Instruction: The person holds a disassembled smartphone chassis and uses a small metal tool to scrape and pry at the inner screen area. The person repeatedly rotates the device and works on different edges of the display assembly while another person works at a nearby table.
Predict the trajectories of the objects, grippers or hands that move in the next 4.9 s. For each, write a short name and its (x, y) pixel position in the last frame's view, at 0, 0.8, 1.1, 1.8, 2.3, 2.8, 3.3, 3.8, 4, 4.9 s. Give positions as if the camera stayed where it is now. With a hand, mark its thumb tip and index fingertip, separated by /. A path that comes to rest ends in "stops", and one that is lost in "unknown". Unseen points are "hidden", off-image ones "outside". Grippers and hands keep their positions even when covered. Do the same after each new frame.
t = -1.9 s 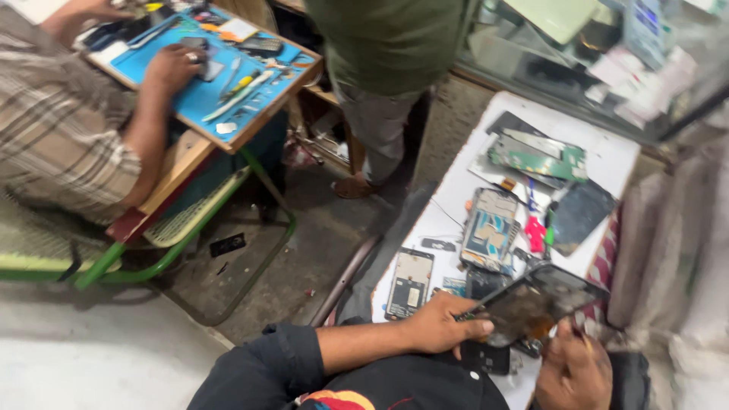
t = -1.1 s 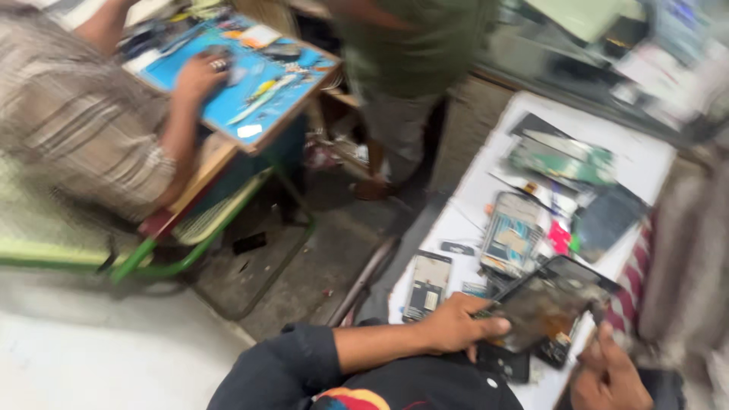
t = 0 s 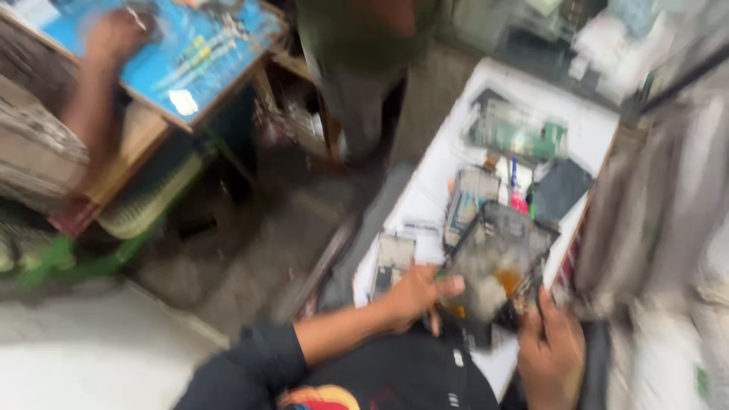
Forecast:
black device chassis with orange flex cables: (497, 266) (493, 239) (493, 239) (491, 242) (503, 266) (493, 250) (488, 240) (477, 217) (474, 213) (484, 214)
thin dark brush tool with white tip: (540, 310) (543, 294) (544, 294) (539, 301) (538, 314) (537, 303) (534, 304) (522, 306) (528, 298) (536, 309)
left hand: (459, 281)/(461, 273) (458, 261)/(466, 273) (459, 262)/(467, 272) (455, 269)/(464, 274) (470, 277)/(485, 288) (466, 264)/(481, 276) (461, 259)/(478, 267) (455, 248)/(476, 259) (450, 243)/(473, 254) (457, 247)/(480, 260)
right hand: (533, 307)/(544, 290) (537, 302)/(547, 285) (536, 302)/(548, 284) (532, 306)/(542, 288) (527, 306)/(538, 286) (527, 315)/(538, 292) (522, 315)/(523, 306) (512, 318)/(514, 291) (513, 313)/(516, 288) (539, 320)/(527, 291)

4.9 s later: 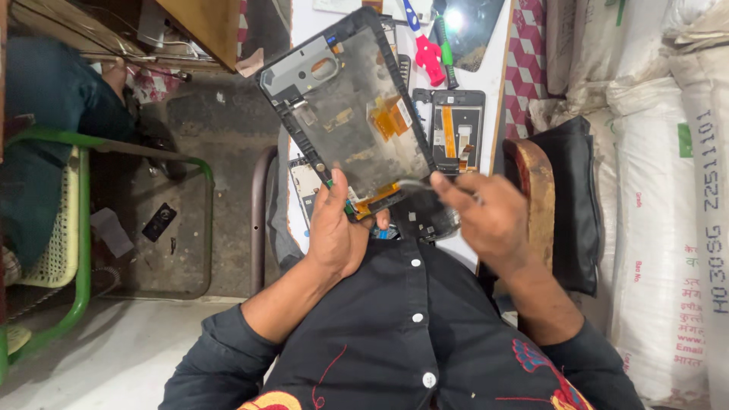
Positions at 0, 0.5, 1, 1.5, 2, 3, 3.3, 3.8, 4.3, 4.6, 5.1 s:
black device chassis with orange flex cables: (347, 114) (353, 118) (358, 119) (355, 119) (356, 130) (366, 143) (371, 146) (370, 139) (370, 129) (365, 121) (393, 128)
thin dark brush tool with white tip: (453, 189) (445, 192) (489, 175) (432, 201) (462, 185) (443, 216) (469, 205) (464, 203) (450, 200) (467, 193) (462, 196)
left hand: (334, 171)/(372, 168) (338, 170)/(373, 163) (337, 168)/(372, 161) (342, 173)/(375, 170) (341, 176)/(372, 173) (344, 186)/(369, 177) (349, 190)/(377, 182) (349, 188)/(374, 183) (351, 180)/(381, 179) (352, 174)/(381, 166) (383, 189)/(404, 177)
right hand: (464, 196)/(434, 177) (446, 197)/(427, 186) (469, 184)/(450, 168) (449, 199)/(430, 187) (456, 195)/(434, 182) (452, 223)/(418, 207) (465, 214)/(435, 203) (461, 217)/(429, 205) (445, 204)/(423, 196) (453, 200)/(433, 192) (461, 204)/(437, 193)

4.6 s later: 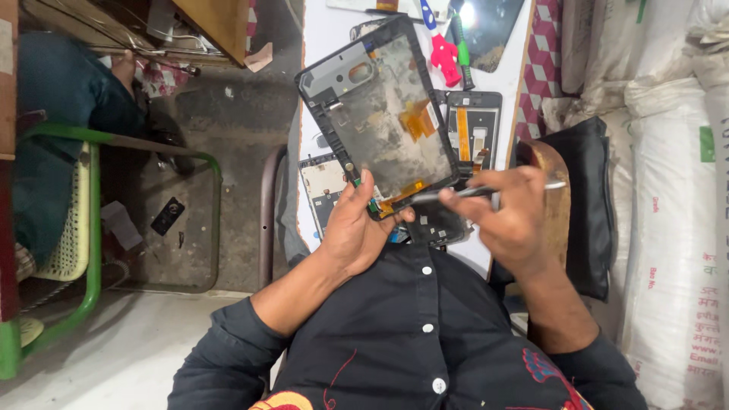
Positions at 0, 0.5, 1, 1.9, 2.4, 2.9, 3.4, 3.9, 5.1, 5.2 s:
black device chassis with orange flex cables: (379, 116) (408, 123) (447, 155) (462, 178) (466, 176) (467, 180) (479, 186) (471, 195) (464, 187) (459, 188)
thin dark brush tool with white tip: (484, 191) (479, 195) (479, 191) (533, 159) (504, 181) (519, 175) (507, 191) (525, 160) (495, 193) (510, 180)
left hand: (365, 171)/(395, 162) (397, 187)/(418, 174) (414, 206)/(425, 175) (426, 209)/(437, 186) (425, 208)/(441, 190) (423, 209)/(441, 192) (428, 213)/(444, 198) (430, 214)/(451, 201) (426, 213)/(446, 198) (424, 213)/(443, 196)
right hand: (469, 198)/(448, 191) (477, 203)/(453, 191) (471, 204)/(448, 190) (508, 171)/(490, 144) (490, 189)/(478, 159) (509, 182)/(483, 158) (492, 195)/(478, 183) (507, 185)/(495, 173) (485, 202)/(465, 193) (485, 196)/(468, 182)

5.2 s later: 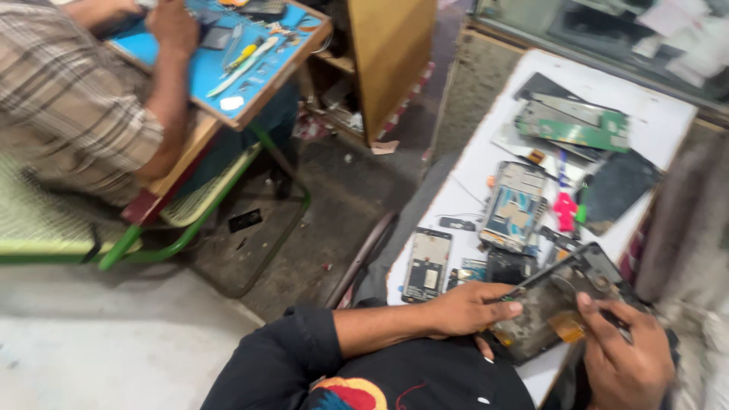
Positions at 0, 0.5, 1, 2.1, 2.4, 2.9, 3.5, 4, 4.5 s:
black device chassis with orange flex cables: (555, 304) (558, 306) (557, 309) (564, 309) (563, 309) (558, 307) (560, 307) (559, 306) (563, 316)
thin dark brush tool with white tip: (609, 317) (580, 319) (626, 321) (608, 321) (622, 319) (584, 317) (599, 320) (592, 323) (622, 323)
right hand: (577, 321)/(572, 300) (580, 329)/(567, 301) (592, 322)/(591, 295) (592, 326)/(579, 310) (593, 322)/(586, 307) (584, 329)/(575, 310) (581, 319)/(576, 307) (576, 322)/(577, 311) (595, 324)/(588, 307)

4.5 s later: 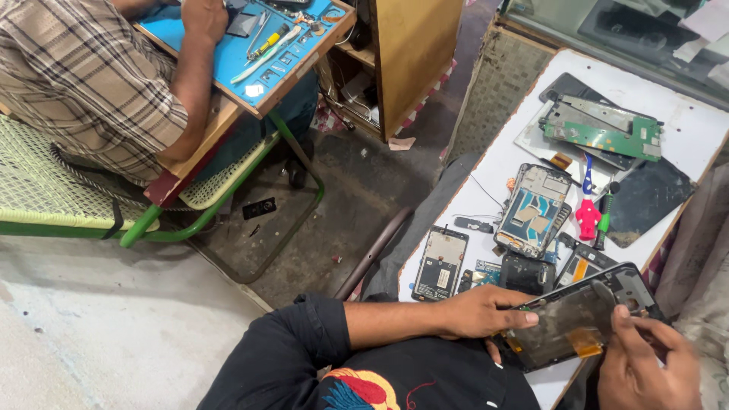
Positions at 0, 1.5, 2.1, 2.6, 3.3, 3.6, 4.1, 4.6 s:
black device chassis with orange flex cables: (578, 319) (567, 302) (561, 281) (546, 267) (554, 278) (555, 266) (557, 302) (547, 298)
thin dark brush tool with white tip: (638, 328) (647, 315) (628, 306) (627, 320) (642, 320) (651, 317) (696, 342) (696, 341)
left hand: (532, 317)/(550, 310) (521, 299)/(539, 297) (510, 282)/(526, 283) (503, 275)/(522, 273) (507, 282)/(526, 281) (510, 280)/(524, 279) (515, 298)/(525, 305) (512, 298)/(522, 306)
right hand: (609, 328)/(604, 311) (635, 328)/(638, 320) (620, 315)/(622, 313) (609, 316)/(618, 308) (624, 316)/(631, 309) (632, 320)/(642, 302) (663, 325)/(680, 314) (664, 329)/(684, 312)

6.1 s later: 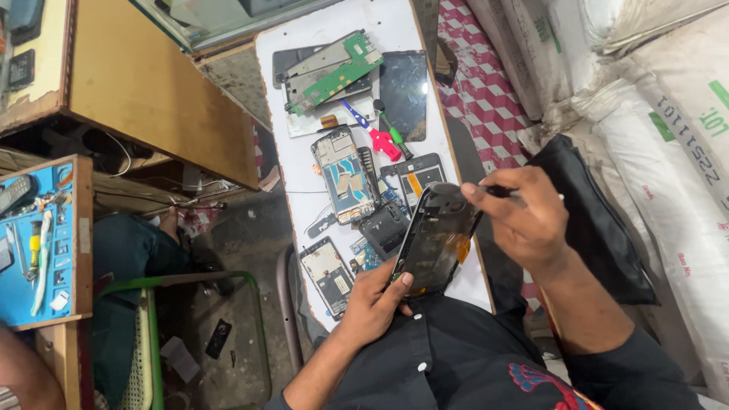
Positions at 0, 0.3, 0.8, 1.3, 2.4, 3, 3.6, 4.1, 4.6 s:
black device chassis with orange flex cables: (435, 241) (435, 242) (439, 242) (422, 238) (402, 231) (417, 232) (423, 236) (418, 237) (417, 230)
thin dark brush tool with white tip: (498, 191) (491, 197) (507, 188) (499, 189) (492, 184) (493, 191) (495, 196) (508, 191) (515, 176)
left hand: (408, 274)/(419, 255) (409, 274)/(420, 256) (410, 276)/(421, 257) (394, 271)/(408, 264) (378, 267)/(395, 255) (392, 270)/(407, 261) (392, 273)/(407, 264) (390, 271)/(408, 259) (388, 264)/(404, 252)
right hand: (490, 197)/(466, 184) (494, 203)/(465, 190) (491, 201)/(468, 192) (493, 194)/(467, 186) (482, 186)/(464, 175) (493, 193)/(467, 178) (489, 193)/(472, 186) (481, 193)/(477, 191) (503, 189)/(485, 179)

